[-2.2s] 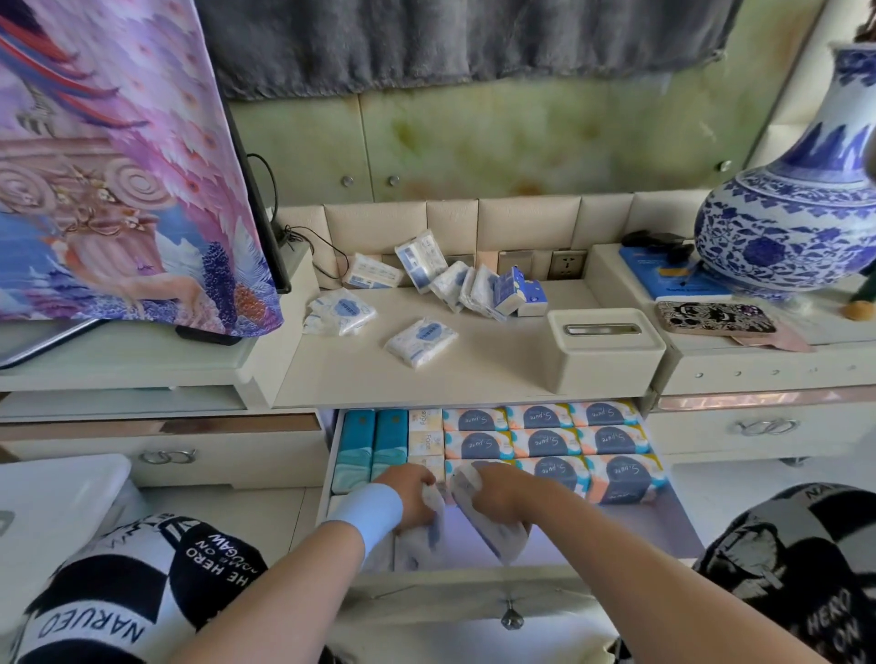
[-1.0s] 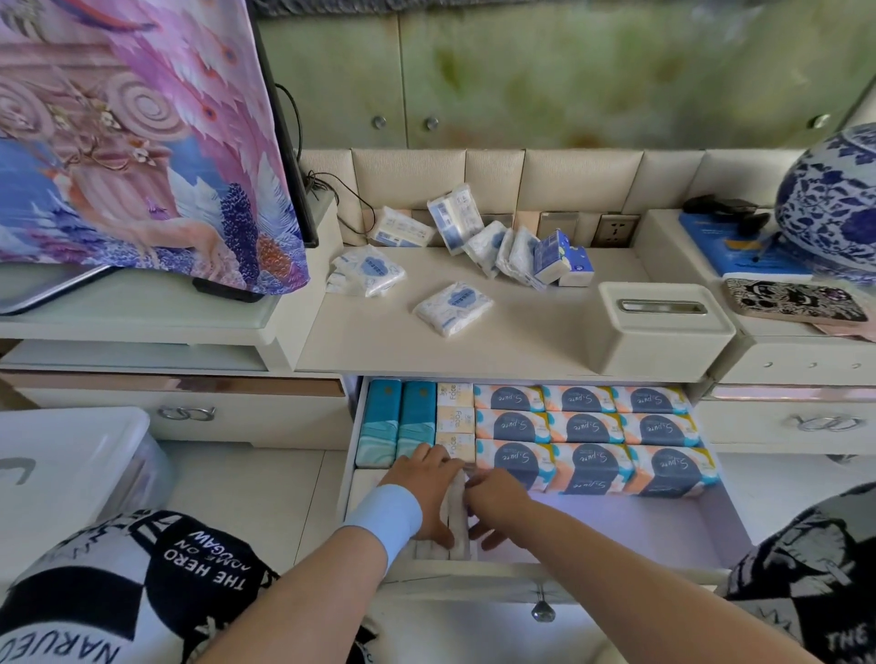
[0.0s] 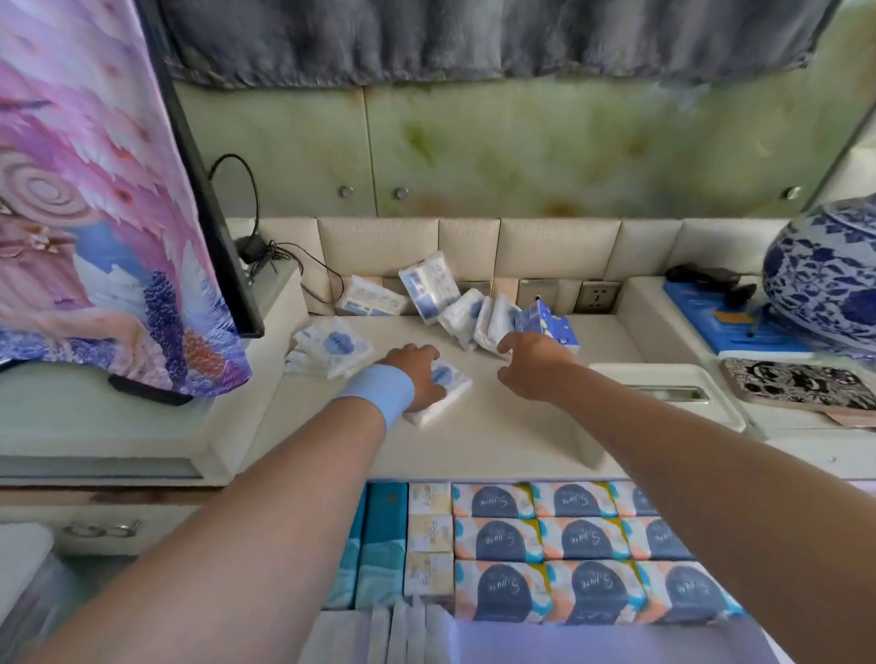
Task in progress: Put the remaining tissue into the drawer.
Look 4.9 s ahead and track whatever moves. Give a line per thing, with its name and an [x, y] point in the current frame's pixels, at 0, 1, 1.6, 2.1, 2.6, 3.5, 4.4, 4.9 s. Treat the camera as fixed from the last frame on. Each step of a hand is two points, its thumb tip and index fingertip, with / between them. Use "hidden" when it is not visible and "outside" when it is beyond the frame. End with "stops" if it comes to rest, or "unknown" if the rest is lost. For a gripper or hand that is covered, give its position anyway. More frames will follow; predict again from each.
white tissue pack with blue label: [371, 297] [380, 294] [372, 294] [379, 291] [388, 329] [364, 417] [412, 541] [480, 546]
white tissue pack with blue label: [430, 286] [430, 286] [417, 292] [420, 338] [393, 391] [397, 397] [517, 524] [521, 560]
white tissue pack with blue label: [441, 390] [441, 390] [441, 390] [441, 390] [441, 390] [433, 419] [507, 572] [525, 586]
left hand: [444, 385]/[434, 349] [365, 310]/[369, 277] [360, 303]/[359, 292] [360, 299]/[355, 296] [364, 325]/[363, 319] [392, 416]/[364, 380] [407, 521]/[389, 521] [459, 559]/[444, 537]
right hand: [503, 368]/[500, 346] [470, 333]/[467, 318] [410, 301]/[449, 294] [437, 337]/[430, 322] [437, 379]/[402, 377] [414, 402]/[451, 385] [537, 547]/[543, 538] [529, 510]/[517, 541]

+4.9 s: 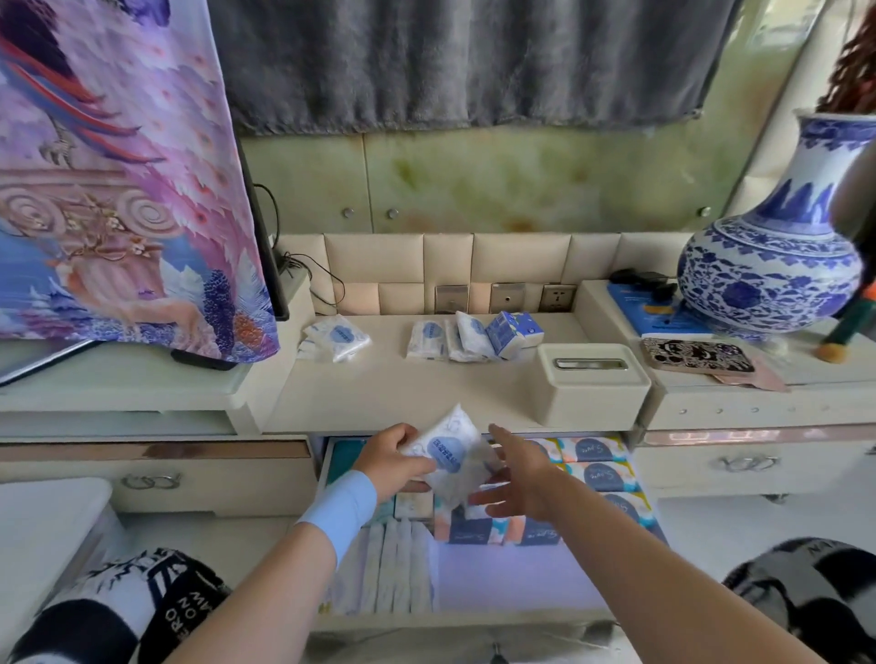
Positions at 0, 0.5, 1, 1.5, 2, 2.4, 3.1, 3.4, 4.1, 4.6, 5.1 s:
white tissue pack with blue label: [446, 452] [446, 547] [443, 563] [445, 571] [445, 571] [436, 583] hidden hidden hidden hidden hidden
white tissue pack with blue label: [479, 472] [512, 462] [497, 475] [493, 489] [491, 509] [478, 572] [449, 582] stops
white tissue pack with blue label: [481, 490] [492, 485] [492, 485] [492, 485] [492, 485] [492, 485] [491, 485] [492, 485] [487, 549] [465, 570] [462, 572]
left hand: [434, 467]/[423, 454] [446, 519]/[451, 477] [445, 549]/[449, 514] [448, 463]/[454, 469] [465, 498]/[467, 460] [418, 564]/[440, 543] [443, 550]/[448, 510] [462, 501]/[458, 487] [460, 545]/[468, 530] [441, 572]/[448, 514] [447, 592]/[445, 515]
right hand: [485, 437]/[477, 462] [481, 493]/[466, 467] [501, 478]/[536, 472] [536, 479]/[501, 471] [496, 489]/[491, 489] [485, 558]/[492, 547] [514, 526]/[505, 471] [521, 507]/[503, 476] [510, 549]/[509, 545] [469, 587]/[480, 580] [457, 582]/[471, 565]

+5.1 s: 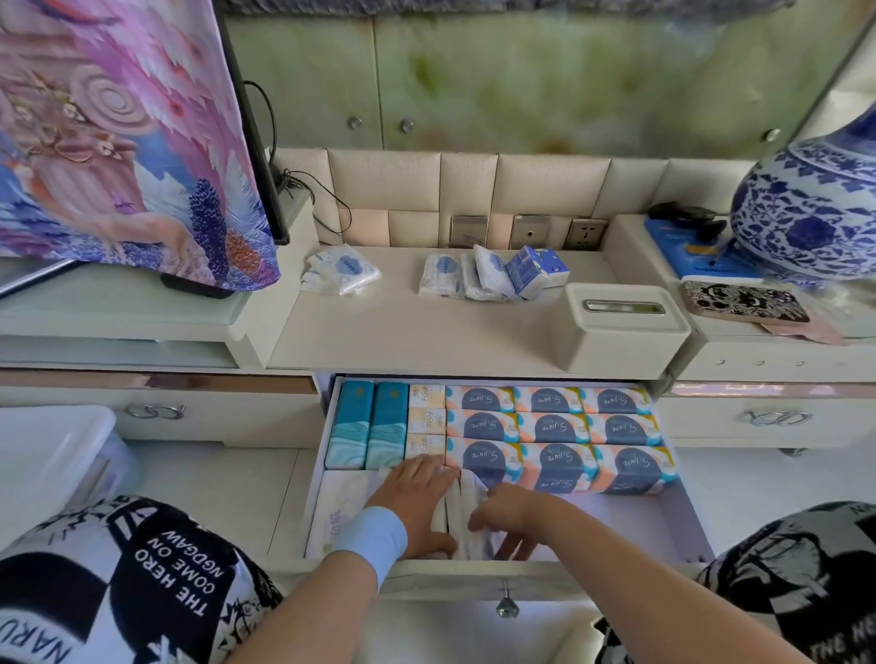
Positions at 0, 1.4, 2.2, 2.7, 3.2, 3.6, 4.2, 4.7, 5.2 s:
white tissue pack with blue label: [441, 274] [441, 274] [439, 267] [436, 281] [438, 326] [442, 334] stops
white tissue pack with blue label: [472, 278] [472, 278] hidden hidden hidden [479, 343] [465, 336] [431, 406] [444, 453]
white tissue pack with blue label: [493, 271] [493, 271] [494, 265] [492, 277] [483, 309] [486, 313] [487, 308] [503, 423] [515, 520]
white tissue pack with blue label: [346, 268] [346, 268] [353, 258] [375, 283] [387, 329] stops
left hand: [456, 533]/[456, 458] [445, 392]/[443, 360] [384, 269]/[370, 241] [394, 295]/[378, 270] [403, 341]/[393, 315] [457, 306]/[456, 293] [437, 311]/[444, 315] [401, 378]/[404, 361] [416, 427]/[434, 402]
right hand: [467, 524]/[481, 506] [479, 411]/[473, 381] [434, 299]/[442, 256] [430, 310]/[439, 274] [466, 343]/[440, 310] [485, 331]/[522, 305] [505, 314]/[500, 303] [534, 388]/[503, 396] [521, 488]/[508, 489]

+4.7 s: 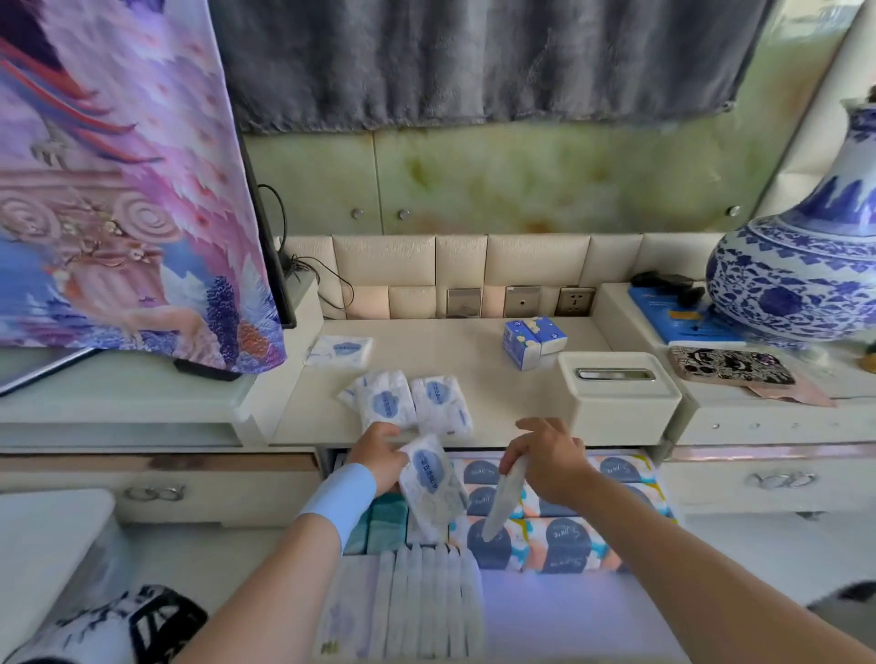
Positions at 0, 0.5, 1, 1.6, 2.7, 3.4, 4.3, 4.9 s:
white tissue pack with blue label: [441, 404] [441, 404] [441, 404] [441, 404] [441, 404] [441, 404] [436, 400] [467, 420]
white tissue pack with blue label: [433, 482] [447, 531] [448, 532] [465, 500] [496, 601] [519, 611] stops
white tissue pack with blue label: [505, 497] [524, 607] [512, 594] [481, 602] stops
white tissue pack with blue label: [386, 403] [386, 403] [386, 403] [386, 403] [386, 403] [386, 403] [391, 403] [427, 413]
left hand: [401, 454]/[405, 436] [417, 506]/[435, 477] [416, 518]/[429, 509] [441, 505]/[446, 470] [474, 606]/[482, 539] [472, 562]/[469, 510] [394, 408]/[387, 417] [428, 407]/[400, 365]
right hand: [533, 460]/[502, 470] [527, 569]/[514, 570] [504, 575]/[516, 529] [513, 553]/[515, 565] [508, 593]/[503, 606] [497, 547]/[498, 534] [424, 415]/[450, 402] [473, 423]/[485, 414]

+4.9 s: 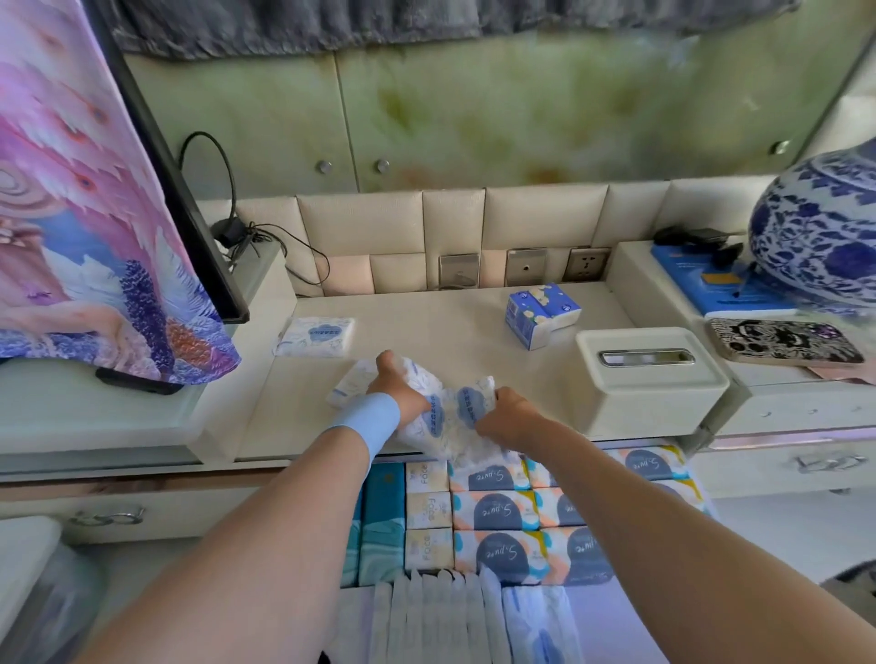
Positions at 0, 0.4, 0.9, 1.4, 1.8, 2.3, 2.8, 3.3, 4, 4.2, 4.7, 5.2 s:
white tissue pack with blue label: [471, 418] [513, 480] [589, 575] [623, 564] [614, 634] [594, 642] [574, 649] [544, 655] [533, 643] stops
white tissue pack with blue label: [541, 626] [541, 626] [541, 626] [541, 626] [545, 649] [547, 646] [542, 642] [514, 646] stops
white tissue pack with blue label: [423, 408] [454, 461] [506, 543] [503, 509] [483, 494] [483, 494] [483, 494] [483, 494] [484, 493] [485, 493] [487, 481] [492, 449]
white tissue pack with blue label: [356, 385] [356, 385] [356, 385] [356, 385] [356, 385] [356, 385] [356, 385] [356, 385] [356, 385] [356, 385] [356, 385] [378, 391]
left hand: [424, 406]/[387, 355] [452, 446]/[450, 431] [476, 532]/[491, 465] [478, 551]/[517, 508] [536, 600]/[527, 591] [521, 619]/[523, 575] [525, 574]/[550, 580] [523, 617]/[533, 564] [488, 530]/[494, 522] [463, 512]/[453, 482] [494, 508]/[492, 479] [395, 424]/[391, 388]
right hand: [478, 422]/[491, 408] [549, 473]/[529, 462] [622, 539]/[588, 535] [624, 551]/[601, 480] [618, 624]/[615, 599] [624, 621]/[623, 593] [561, 640]/[555, 634] [545, 639]/[530, 627] [547, 575]/[542, 563] [530, 547]/[519, 505] [487, 470]/[489, 496] [491, 455]/[490, 444]

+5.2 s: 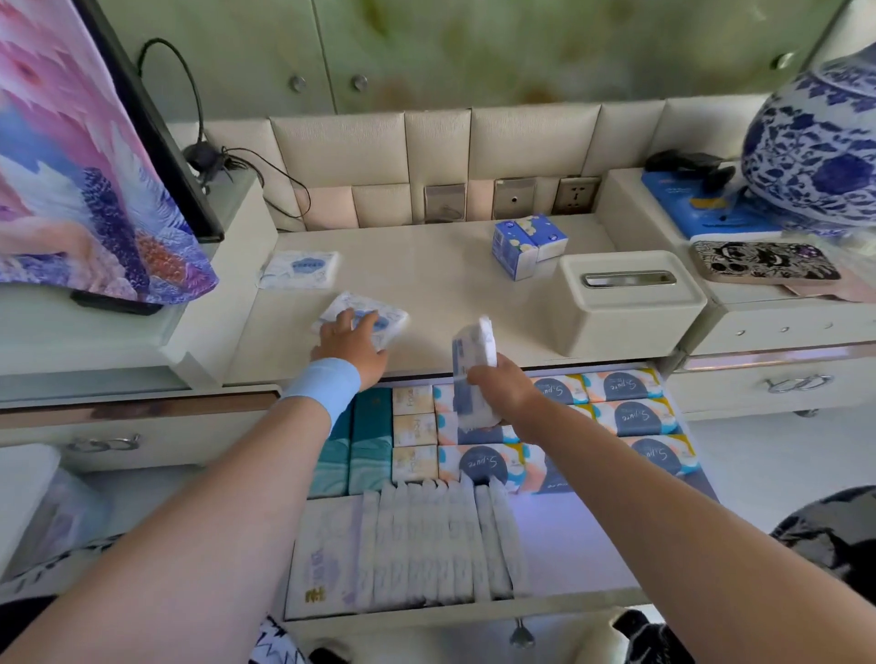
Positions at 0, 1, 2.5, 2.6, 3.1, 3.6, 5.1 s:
white tissue pack with blue label: [475, 372] [555, 482] [584, 489] [581, 509] [547, 535] [532, 543] hidden
white tissue pack with blue label: [363, 320] [489, 403] [531, 543] [531, 550] [520, 543] [520, 543] hidden
white tissue pack with blue label: [300, 268] [300, 268] [300, 268] [300, 268] [300, 268] [300, 268] [313, 282]
left hand: [379, 349]/[375, 316] [479, 397]/[467, 358] [557, 495]/[567, 488] [553, 533]/[543, 517] [519, 514]/[521, 462] [516, 540]/[517, 473] [309, 312]/[292, 272]
right hand: [473, 373]/[473, 365] [570, 465]/[570, 468] [601, 490]/[596, 476] [595, 506]/[592, 496] [561, 523]/[557, 527] [535, 542]/[522, 502] [346, 322]/[318, 294]

